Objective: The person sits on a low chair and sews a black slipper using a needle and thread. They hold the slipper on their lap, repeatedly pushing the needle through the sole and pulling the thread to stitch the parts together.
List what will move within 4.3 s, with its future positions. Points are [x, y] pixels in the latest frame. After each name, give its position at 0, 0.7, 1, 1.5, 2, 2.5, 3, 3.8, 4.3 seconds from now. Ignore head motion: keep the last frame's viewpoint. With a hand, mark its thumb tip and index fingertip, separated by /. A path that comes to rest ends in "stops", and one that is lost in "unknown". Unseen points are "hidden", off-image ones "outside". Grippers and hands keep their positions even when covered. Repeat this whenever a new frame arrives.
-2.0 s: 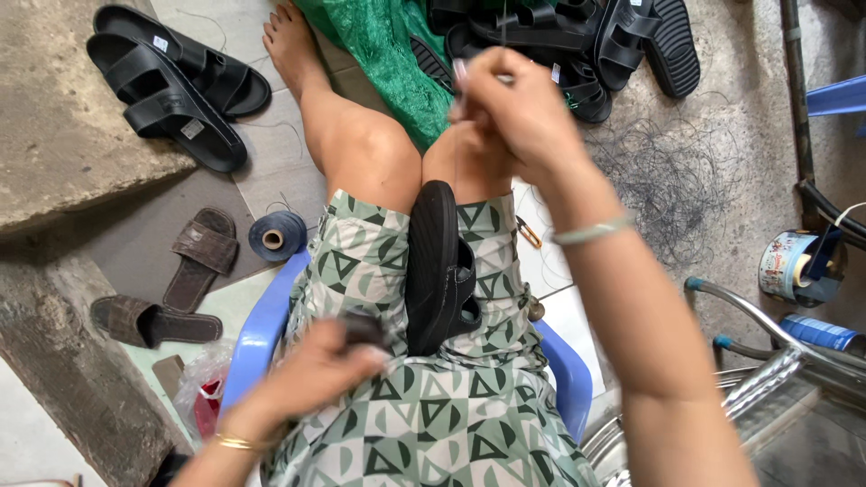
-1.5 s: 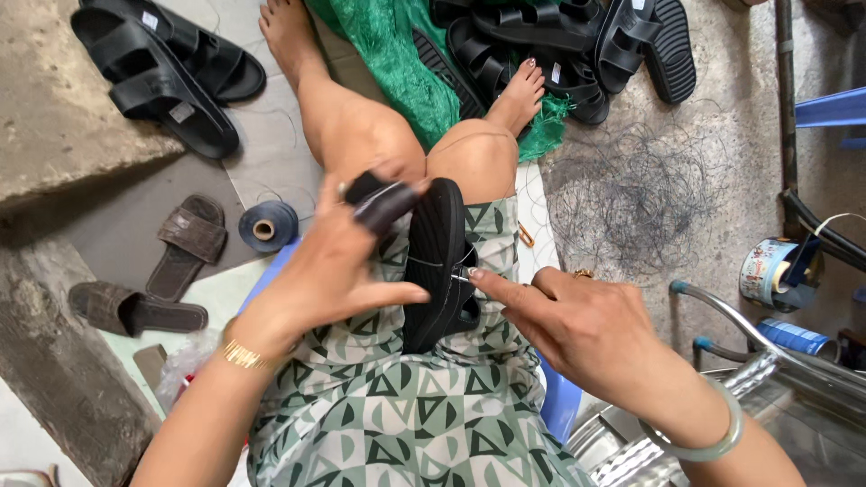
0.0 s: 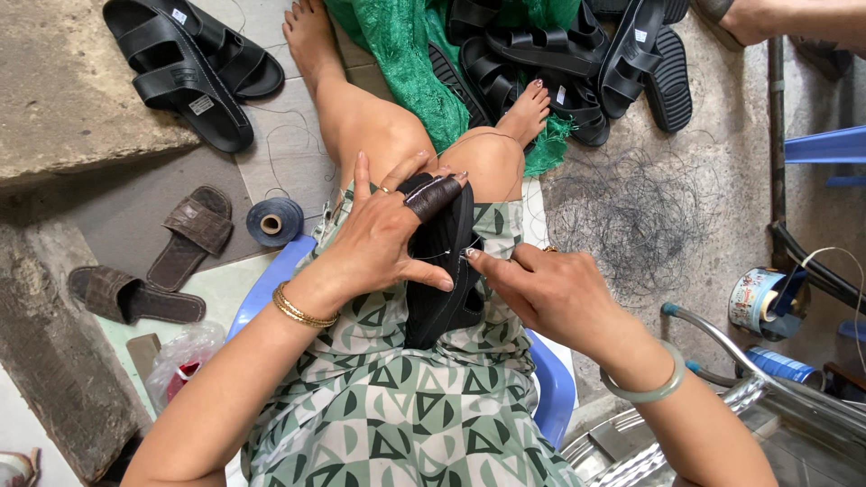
sewing awl needle: [465, 256] [457, 249] [483, 270] [477, 260] [611, 270] [510, 278] [549, 379] [489, 344] [510, 280]
strand of dark thread: [430, 256] [431, 250] [432, 259] [445, 252] [537, 255] [479, 265] [424, 258] [462, 280] [453, 273]
left hand: [453, 290]/[460, 182] [457, 288]/[464, 181] [417, 267]/[406, 249] [436, 275]/[437, 250] [469, 282]/[441, 220] [448, 305]/[436, 276] [371, 266]/[354, 259] [404, 28]/[442, 46] [339, 112]/[342, 99]
right hand: [496, 273]/[479, 257] [490, 275]/[461, 241] [484, 287]/[469, 241] [481, 275]/[474, 237] [600, 292]/[576, 236] [498, 266]/[488, 256] [521, 389]/[525, 389] [457, 332]/[472, 354] [545, 304]/[528, 314]

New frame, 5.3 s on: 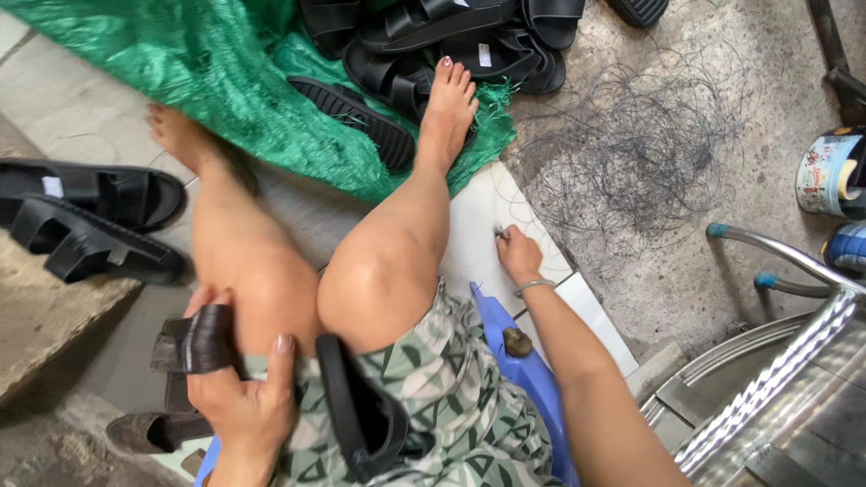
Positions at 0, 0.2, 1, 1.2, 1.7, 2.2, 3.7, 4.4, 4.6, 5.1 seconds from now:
black slipper being stitched: [368, 410] [368, 410] [368, 410] [368, 410] [368, 410] [368, 410] [427, 396] outside [334, 367] [371, 321]
sewing awl needle: [502, 234] [543, 269] [690, 445] outside outside outside hidden hidden hidden hidden
orange thread snips: [523, 248] [530, 241] [669, 348] [512, 369] [469, 362] [430, 356] [520, 354] [476, 427] stops
left hand: [282, 348]/[228, 309] [324, 439]/[306, 427] outside outside outside [103, 468]/outside outside outside outside outside
right hand: [501, 242]/[506, 243] [535, 228]/[530, 221] [641, 434]/[657, 387] [499, 480]/[491, 450] [402, 454]/[429, 455] outside/[362, 452] outside outside/[473, 458] outside/[388, 442] [375, 471]/[358, 409]

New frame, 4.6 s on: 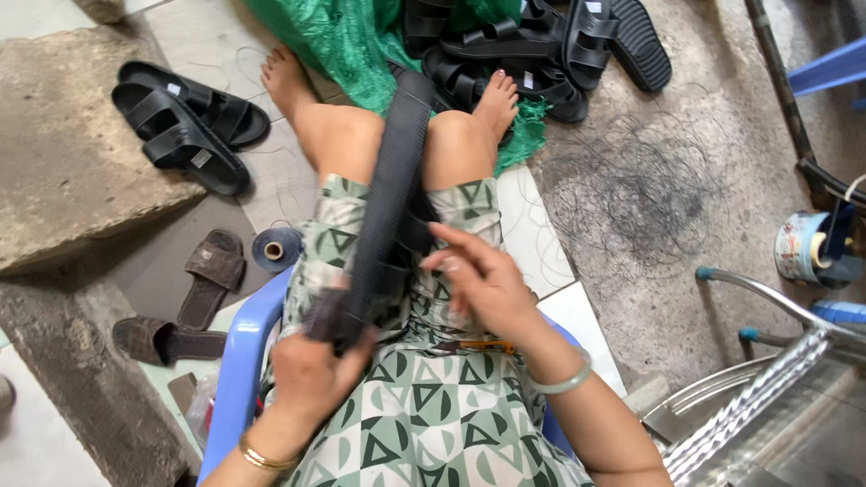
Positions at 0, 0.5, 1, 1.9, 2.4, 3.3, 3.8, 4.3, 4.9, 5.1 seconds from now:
black slipper being stitched: [390, 203] [414, 187] [413, 196] [405, 194] [418, 189] [396, 193] stops
sewing awl needle: hidden hidden hidden [406, 292] [403, 289] [398, 290] [408, 290] [410, 291] [407, 288] [430, 304]
strand of dark thread: hidden hidden hidden hidden hidden [373, 285] [376, 286] [393, 286] [387, 287] [409, 295]
left hand: [375, 330]/[334, 280] [415, 319]/[380, 327] [428, 323]/[394, 332] [415, 327]/[387, 321] [418, 329]/[398, 317] [274, 264]/[311, 215] [360, 310]/[351, 303] [369, 300]/[363, 294] [378, 310]/[379, 300] [373, 311]/[368, 285]
right hand: [449, 263]/[438, 229] [416, 264]/[412, 216] [502, 204]/[495, 185] [446, 309]/[411, 292] [436, 310]/[403, 291] [405, 313]/[403, 276] [427, 261]/[441, 277] [421, 305]/[407, 276] [418, 306]/[408, 289] [463, 310]/[423, 279]

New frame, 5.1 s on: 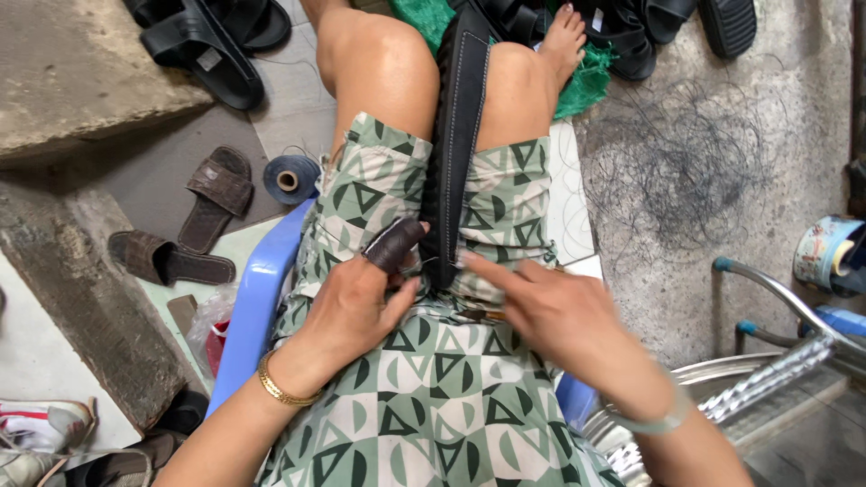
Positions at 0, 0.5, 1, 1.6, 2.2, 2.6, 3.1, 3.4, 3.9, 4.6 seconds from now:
sewing awl needle: [479, 285] [522, 300] [797, 287] outside [805, 184] [751, 192] [565, 278] [463, 269] stops
strand of dark thread: [453, 271] [278, 255] [275, 251] [574, 232] [589, 206] [597, 207] [395, 269] [350, 258] [265, 237] [265, 237]
left hand: [414, 284]/[411, 254] [137, 259]/[123, 216] [167, 249]/[143, 248] [217, 281]/[182, 288] [299, 263]/[277, 208] [418, 273]/[372, 293] [381, 284]/[356, 262] [462, 285]/[416, 201] [442, 279]/[421, 197] [432, 270]/[424, 202]
right hand: [514, 297]/[475, 257] [493, 296]/[514, 222] [797, 224]/[785, 201] outside [862, 95]/outside [737, 170]/[722, 132] [550, 282]/[538, 239] [496, 290]/[468, 259] [498, 286]/[466, 255] [482, 281]/[438, 239]

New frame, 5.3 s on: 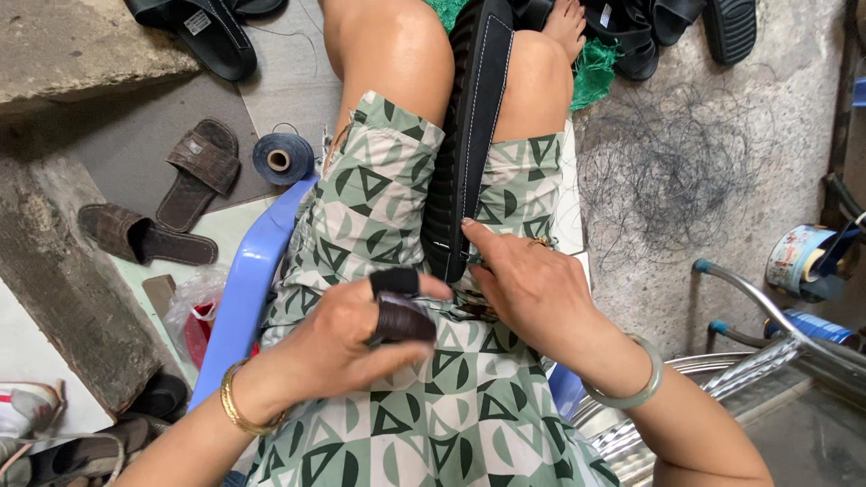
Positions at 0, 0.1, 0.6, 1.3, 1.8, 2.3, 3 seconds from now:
sewing awl needle: [468, 254] [470, 255] [471, 254] [490, 272] [503, 283] [489, 268] hidden
strand of dark thread: [436, 246] [437, 246] [435, 253] [472, 258] [464, 263] [464, 252] [487, 265]
left hand: [428, 335]/[428, 329] [427, 331]/[437, 324] [457, 274]/[425, 224] [463, 303]/[419, 292] [458, 287]/[414, 282] [455, 287]/[416, 276] [450, 290]/[408, 282]
right hand: [479, 267]/[464, 224] [480, 266]/[465, 221] [496, 264]/[473, 233] [508, 259]/[515, 246] [476, 283]/[476, 278] [473, 265]/[470, 261] [556, 299]/[564, 308]

